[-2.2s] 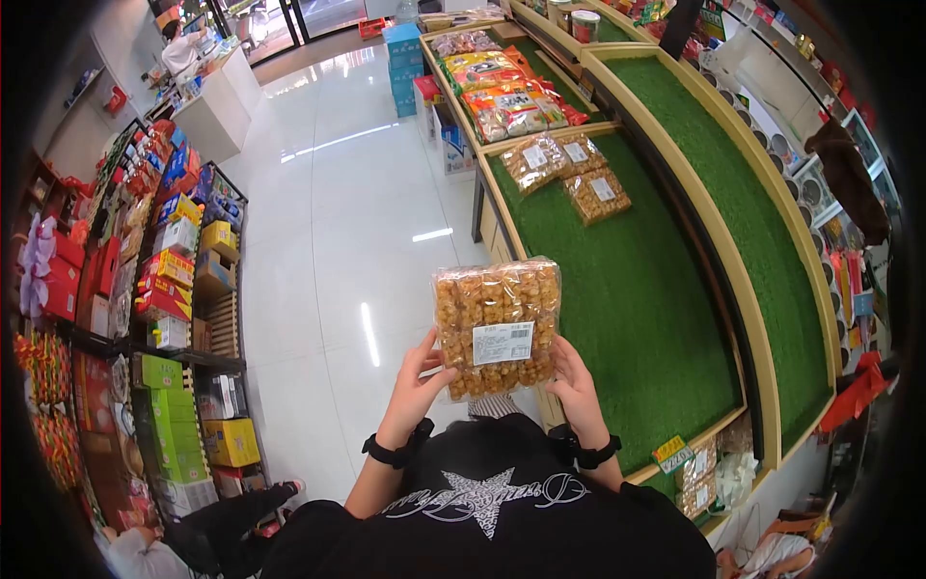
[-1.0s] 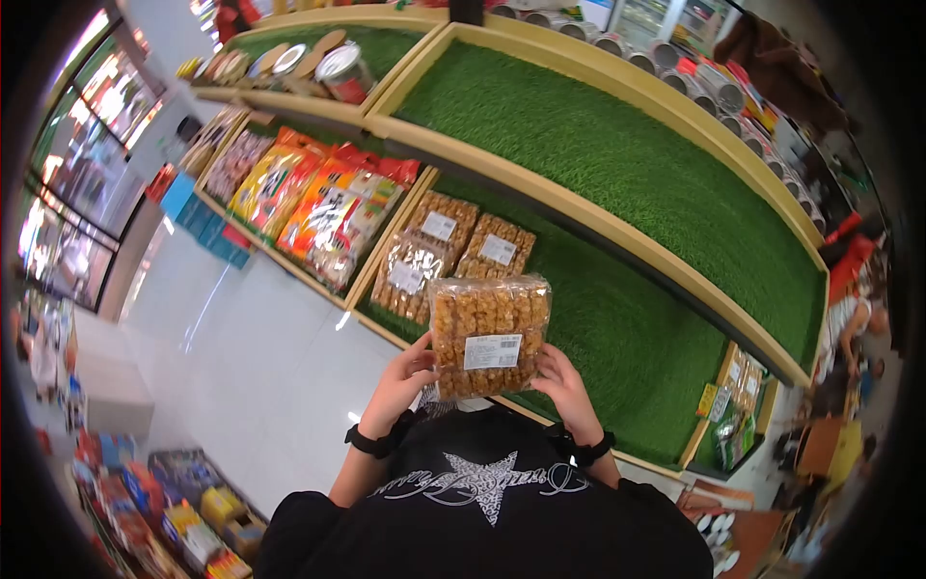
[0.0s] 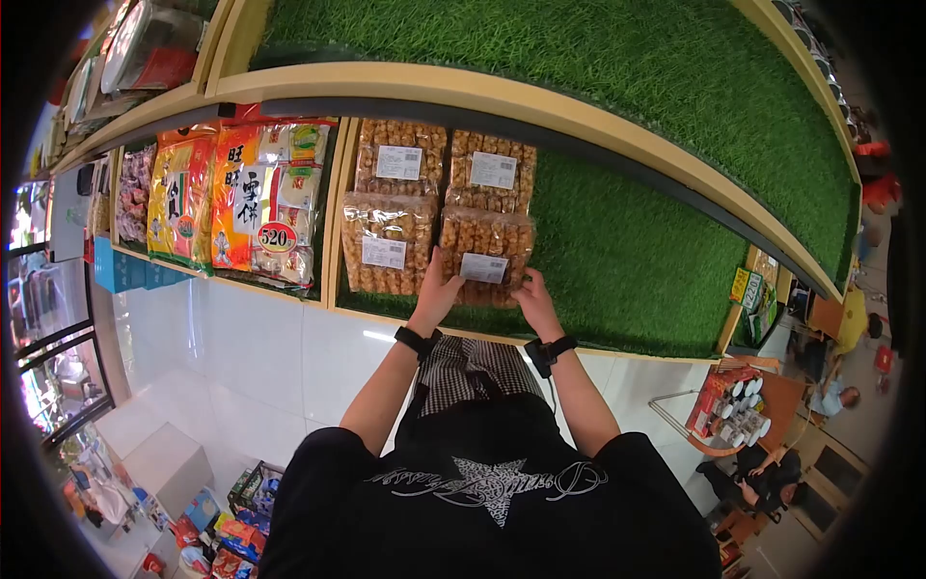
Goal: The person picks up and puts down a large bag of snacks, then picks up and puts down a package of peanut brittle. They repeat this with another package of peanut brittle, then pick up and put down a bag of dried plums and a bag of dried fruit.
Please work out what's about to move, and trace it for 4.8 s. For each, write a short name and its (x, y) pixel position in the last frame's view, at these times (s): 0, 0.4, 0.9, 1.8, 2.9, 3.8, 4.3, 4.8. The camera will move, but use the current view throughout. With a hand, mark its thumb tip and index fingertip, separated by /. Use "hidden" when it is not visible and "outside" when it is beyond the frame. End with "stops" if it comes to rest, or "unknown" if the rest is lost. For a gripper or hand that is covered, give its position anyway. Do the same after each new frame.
clear pack of peanut brittle: (485, 256) (488, 258) (484, 260) (481, 259) (500, 276) stops
left hand: (459, 275)/(437, 246) (406, 234)/(401, 203) (407, 237)/(401, 214) (405, 224)/(412, 217) (579, 324)/(583, 324) (718, 454)/(706, 445) (784, 412)/(779, 410) (798, 369)/(793, 367)
right hand: (513, 289)/(525, 266) (511, 292)/(527, 268) (500, 287)/(523, 278) (499, 298)/(522, 283) (634, 453)/(642, 445) (650, 530)/(655, 523) (728, 497)/(733, 490) (767, 435)/(769, 425)

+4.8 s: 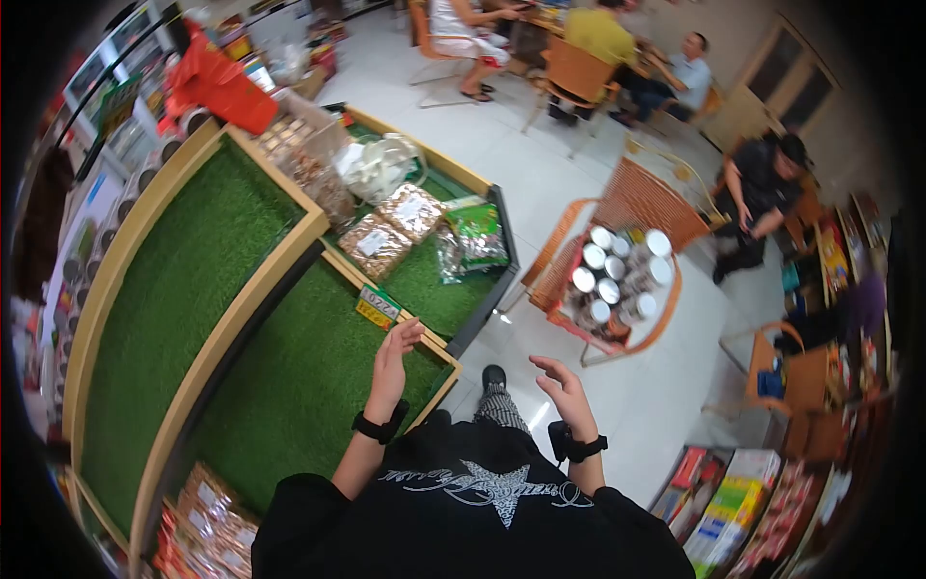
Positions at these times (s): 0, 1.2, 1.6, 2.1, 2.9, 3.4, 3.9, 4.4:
clear pack of peanut brittle: (375, 246) (371, 241) (391, 254) (438, 271) (423, 445) outside outside outside
left hand: (395, 332)/(415, 322) (385, 257)/(370, 270) (414, 269)/(399, 282) (446, 308)/(443, 308) (465, 479)/(419, 490) outside outside outside
right hand: (538, 380)/(534, 362) (402, 255)/(407, 238) (424, 258)/(428, 246) (463, 258)/(467, 251) (491, 394)/(444, 374) (458, 572)/(429, 566) outside (288, 576)/(260, 564)

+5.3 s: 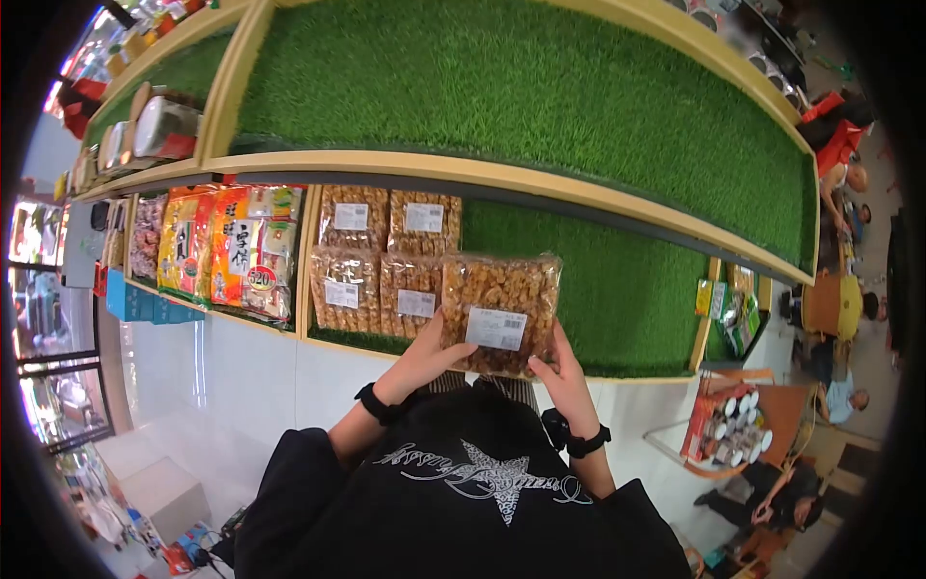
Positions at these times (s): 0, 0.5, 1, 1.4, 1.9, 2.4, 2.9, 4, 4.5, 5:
clear pack of peanut brittle: (499, 314) (517, 260) (495, 245) (497, 248) (498, 234) stops
left hand: (471, 349)/(462, 303) (506, 263)/(480, 245) (502, 249)/(487, 230) (472, 234)/(463, 230) (452, 288)/(452, 260) (489, 300)/(475, 263) (631, 422)/(636, 390) (757, 388)/(758, 375) (758, 350)/(752, 343) (773, 292)/(765, 293)
right hand: (532, 361)/(553, 321) (549, 284)/(565, 266) (512, 259)/(530, 235) (523, 273)/(539, 243) (525, 281)/(555, 262) (606, 397)/(610, 387) (658, 483)/(661, 474) (749, 464)/(749, 455) (762, 394)/(761, 385) (780, 293)/(774, 290)

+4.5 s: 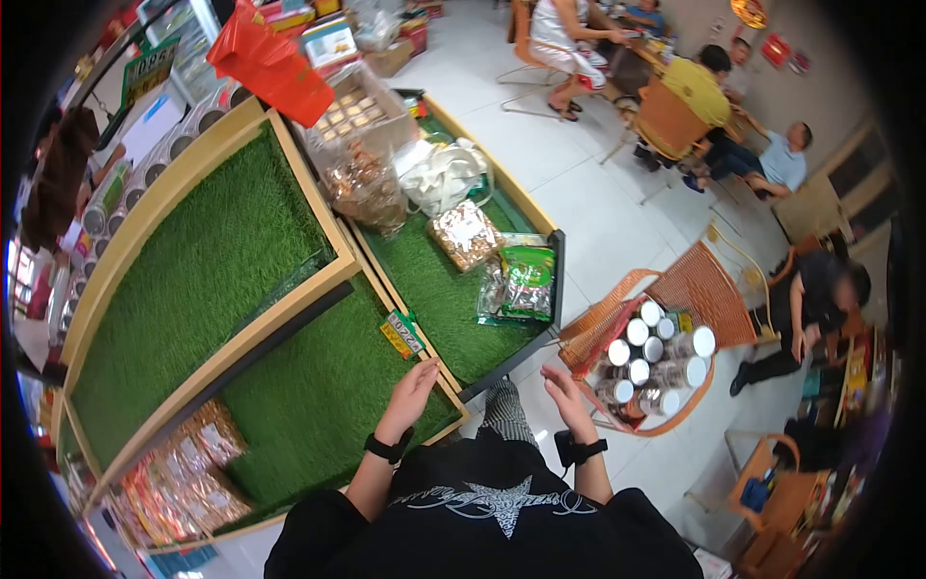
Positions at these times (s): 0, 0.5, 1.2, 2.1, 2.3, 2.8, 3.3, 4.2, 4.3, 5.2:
clear pack of peanut brittle: (466, 234) (466, 234) (465, 249) (394, 512) (391, 576) outside outside (199, 516) (205, 513) (240, 480)
left hand: (434, 373)/(437, 362) (465, 247)/(472, 251) (453, 265)/(453, 270) (436, 554)/(394, 544) outside outside outside (207, 552)/(190, 526) (211, 548)/(195, 522) (231, 500)/(233, 490)
right hand: (546, 384)/(545, 368) (519, 213)/(517, 213) (495, 241)/(493, 239) (452, 487)/(416, 468) (432, 549)/(391, 535) outside outside (220, 532)/(212, 507) (225, 531)/(220, 506) (244, 487)/(264, 469)

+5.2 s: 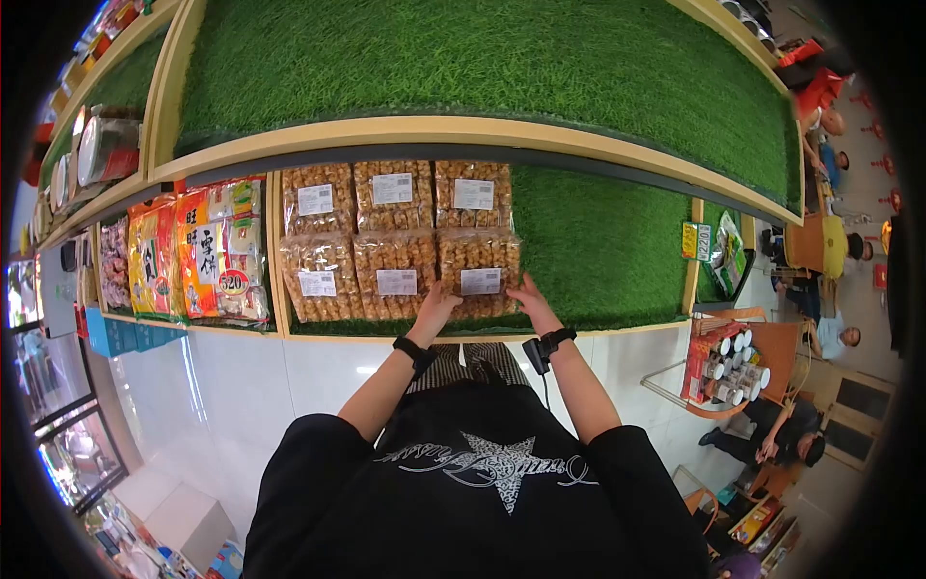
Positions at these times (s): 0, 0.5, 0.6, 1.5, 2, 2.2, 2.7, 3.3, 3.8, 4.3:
green bag of dried fruit: (728, 256) (728, 256) (728, 256) (728, 256) (728, 256) (728, 256) (728, 256) (735, 263) (728, 264) (738, 273)
left hand: (461, 296)/(435, 279) (459, 314)/(457, 301) (480, 313)/(479, 300) (687, 397)/(693, 380) (726, 359)/(730, 345) (747, 335)/(749, 323) (739, 299)/(737, 288) (740, 257)/(732, 252) (729, 261)/(723, 258) (740, 270)/(736, 272)
right hand: (507, 287)/(525, 274) (568, 345)/(569, 328) (595, 360)/(596, 344) (675, 451)/(675, 444) (709, 427)/(708, 422) (734, 404)/(732, 399) (752, 340)/(749, 335) (752, 272)/(746, 269) (738, 273)/(736, 272) (744, 282)/(743, 280)

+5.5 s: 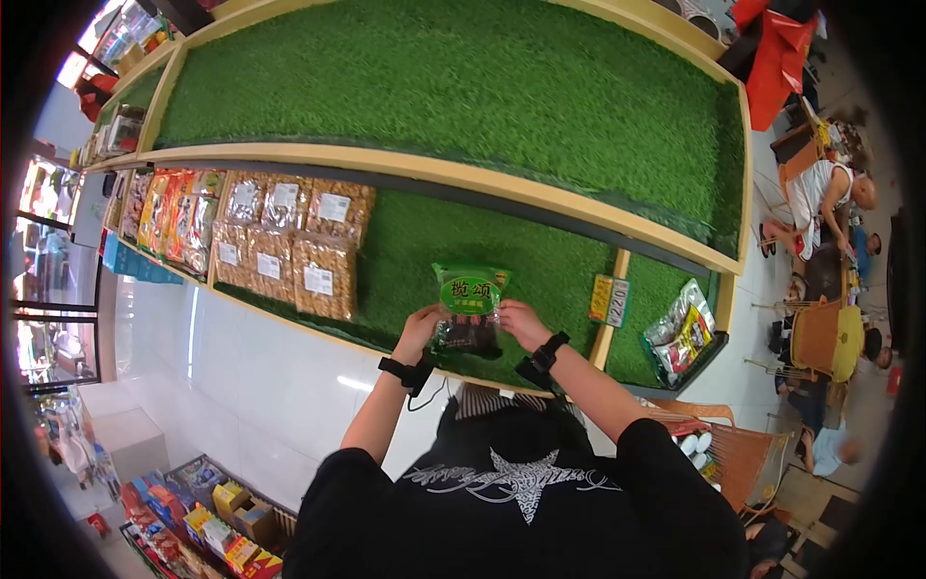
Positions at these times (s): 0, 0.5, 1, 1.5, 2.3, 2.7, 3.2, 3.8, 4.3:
green bag of dried fruit: (469, 307) (400, 249) (399, 249) (399, 254) (398, 262) stops
yellow bag of dried plums: (686, 342) (686, 342) (686, 342) (686, 342) (677, 342) (664, 344) (646, 347) (656, 349) (613, 349)
left hand: (440, 315)/(446, 308) (390, 279)/(380, 269) (421, 304)/(399, 271) (435, 294)/(403, 271) (682, 342)/(675, 335) (669, 341)/(661, 340) (648, 338)/(640, 333) (662, 349)/(655, 342) (628, 355)/(618, 352)
right hand: (500, 312)/(496, 309) (438, 291)/(437, 286) (579, 358)/(569, 360) (651, 384)/(642, 384) (690, 358)/(688, 356) (672, 359)/(673, 359) (660, 364)/(658, 363) (673, 370)/(668, 367) (653, 355)/(647, 354)

